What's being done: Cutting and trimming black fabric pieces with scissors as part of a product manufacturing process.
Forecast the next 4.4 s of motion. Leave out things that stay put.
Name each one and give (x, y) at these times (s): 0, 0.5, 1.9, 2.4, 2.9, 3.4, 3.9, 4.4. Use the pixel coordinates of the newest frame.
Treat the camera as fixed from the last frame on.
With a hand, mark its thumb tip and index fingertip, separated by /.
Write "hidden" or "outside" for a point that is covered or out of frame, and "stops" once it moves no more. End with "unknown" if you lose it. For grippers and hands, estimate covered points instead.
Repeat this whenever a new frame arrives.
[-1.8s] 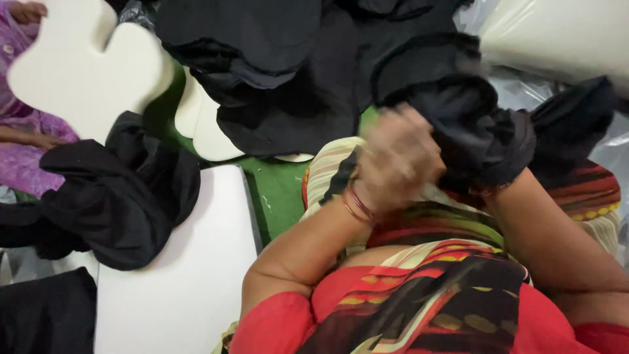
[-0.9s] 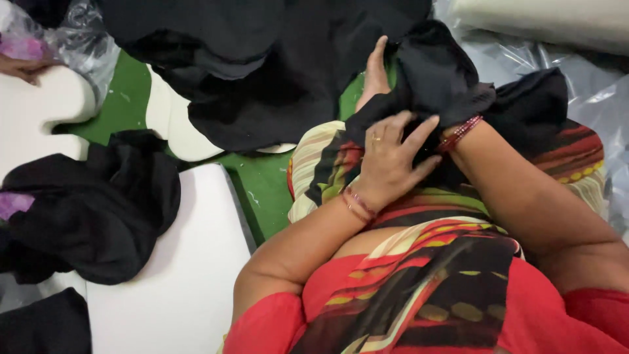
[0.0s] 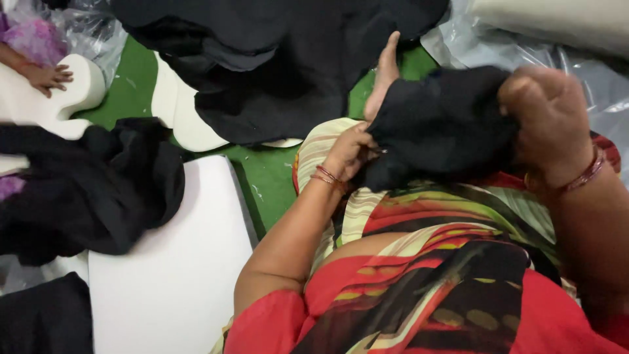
black zippered fabric cover: (442, 126) (407, 82) (461, 105) (441, 121) (413, 117) (438, 83) (406, 104) (394, 106)
left hand: (369, 138)/(379, 124) (338, 70)/(362, 54) (398, 93)/(415, 62) (411, 147)/(425, 132) (388, 92)/(415, 48) (380, 66)/(401, 48) (412, 132)/(418, 119) (387, 136)/(361, 125)

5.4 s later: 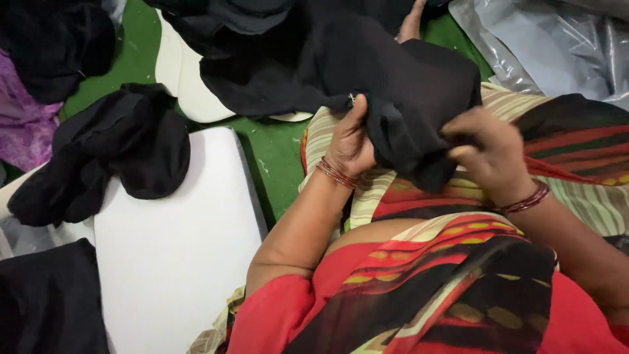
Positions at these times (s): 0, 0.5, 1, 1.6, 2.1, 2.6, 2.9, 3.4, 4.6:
black zippered fabric cover: (413, 103) (456, 85) (449, 88) (416, 117) (466, 27) (411, 99) (429, 98) (441, 84) (387, 41)
left hand: (359, 98)/(392, 97) (390, 96)/(405, 73) (431, 92)/(418, 9) (393, 111)/(424, 73) (466, 39)/(487, 55) (437, 70)/(437, 41) (423, 63)/(440, 37) (444, 64)/(445, 19) (439, 79)/(462, 41)
right hand: (444, 153)/(447, 132) (556, 23)/(551, 40) (472, 39)/(487, 29) (406, 115)/(390, 81) (458, 108)/(484, 61) (431, 166)/(410, 154) (422, 174)/(402, 161) (455, 172)/(443, 160) (475, 132)/(486, 67)

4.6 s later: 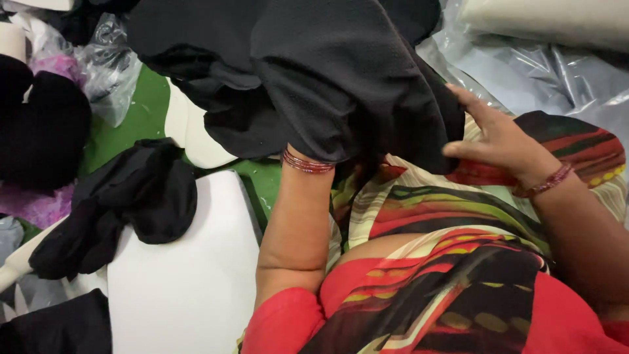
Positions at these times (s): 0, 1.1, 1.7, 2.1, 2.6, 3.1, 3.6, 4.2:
black zippered fabric cover: (354, 79) (334, 63) (344, 99) (322, 78) (360, 117) (366, 76) (391, 83) (413, 78)
left hand: (403, 107)/(418, 73) (329, 138)/(344, 116) (320, 139)/(338, 119) (321, 136)/(340, 117) (306, 136)/(324, 119) unknown
right hand: (445, 149)/(446, 92) (413, 97)/(416, 58) (379, 224)/(362, 201) (428, 164)/(480, 102) (516, 126)/(525, 115) outside/(503, 0) (494, 119)/(513, 46) (548, 49)/(564, 20)

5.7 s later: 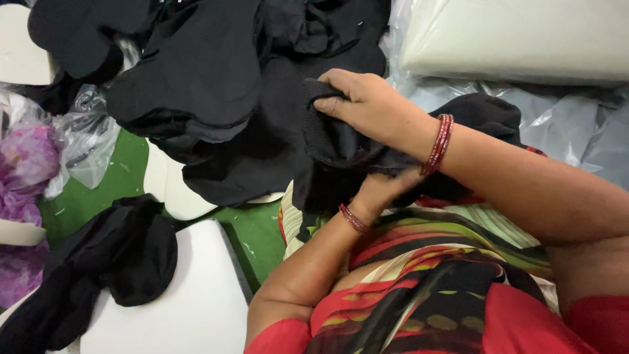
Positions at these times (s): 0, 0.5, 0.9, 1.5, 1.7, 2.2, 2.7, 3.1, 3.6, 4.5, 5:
black zippered fabric cover: (369, 152) (331, 88) (354, 95) (374, 106) (352, 117) (356, 132) (320, 125) (343, 126) (339, 128) (389, 191) (401, 185)
left hand: (415, 176)/(412, 135) (276, 119)/(295, 105) (324, 133)/(338, 116) (349, 142)/(353, 119) (382, 143)/(371, 113) (367, 132)/(351, 99) (331, 135)/(336, 104) (314, 129)/(333, 102) (324, 163)/(349, 150) (415, 188)/(426, 121) (451, 202)/(458, 198)
right hand: (317, 108)/(318, 88) (363, 158)/(365, 123) (398, 134)/(437, 88) (462, 73)/(450, 64) (392, 92)/(378, 82) (393, 158)/(396, 112) (394, 197)/(375, 168) (389, 158)/(384, 109) (413, 98)/(418, 98) (403, 158)/(406, 153) (458, 174)/(457, 176)

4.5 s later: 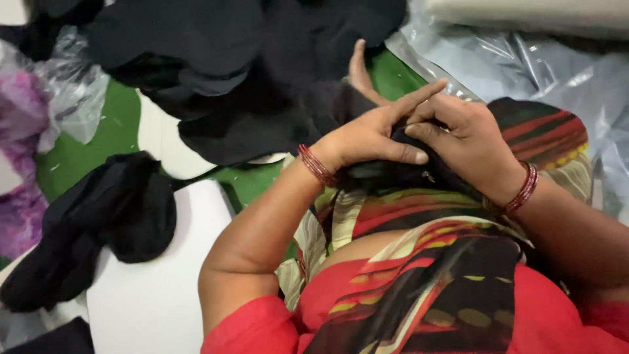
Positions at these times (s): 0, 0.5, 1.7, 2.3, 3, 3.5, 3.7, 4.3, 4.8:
black zippered fabric cover: (393, 167) (409, 159) (411, 146) (419, 147) (407, 146) (403, 137) (397, 139) (388, 147) (392, 152)
red-handled scissors: (610, 209) (610, 209) (610, 209) (609, 237) outside (590, 194) (557, 182) (522, 184) (518, 188)
left hand: (424, 165)/(445, 85) (463, 181)/(472, 176) (457, 173)/(467, 174) (459, 169)/(468, 168) (435, 123)/(446, 120) (412, 98)/(422, 95) (403, 98)/(413, 94) (419, 111)/(436, 104) (428, 117)/(445, 114)
right hand: (413, 129)/(417, 123) (476, 150)/(474, 152) outside (582, 258)/(602, 263) (622, 262)/(616, 266) (548, 247)/(590, 217) (533, 243)/(579, 212) (512, 241)/(550, 209) (508, 242)/(543, 212)

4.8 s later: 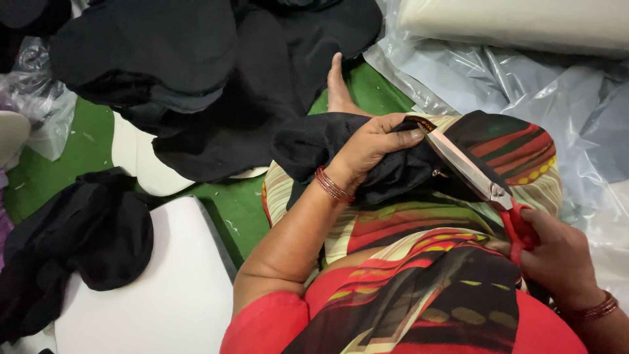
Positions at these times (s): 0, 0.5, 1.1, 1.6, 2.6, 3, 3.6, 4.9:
black zippered fabric cover: (383, 165) (383, 167) (381, 168) (380, 169) (377, 170) (376, 172) (373, 178) (375, 183)
left hand: (416, 133)/(430, 129) (420, 135)/(435, 130) (421, 142)/(437, 133) (419, 144)/(437, 139) (398, 142)/(408, 140) (404, 149)/(411, 148) (407, 158)/(411, 158) (407, 170)/(410, 164)
right hand: (491, 246)/(520, 217) (492, 246)/(512, 217) (489, 246)/(511, 214) (490, 246)/(508, 214) (501, 251)/(514, 217) (496, 247)/(513, 215) (501, 251)/(517, 218) (491, 246)/(508, 212)

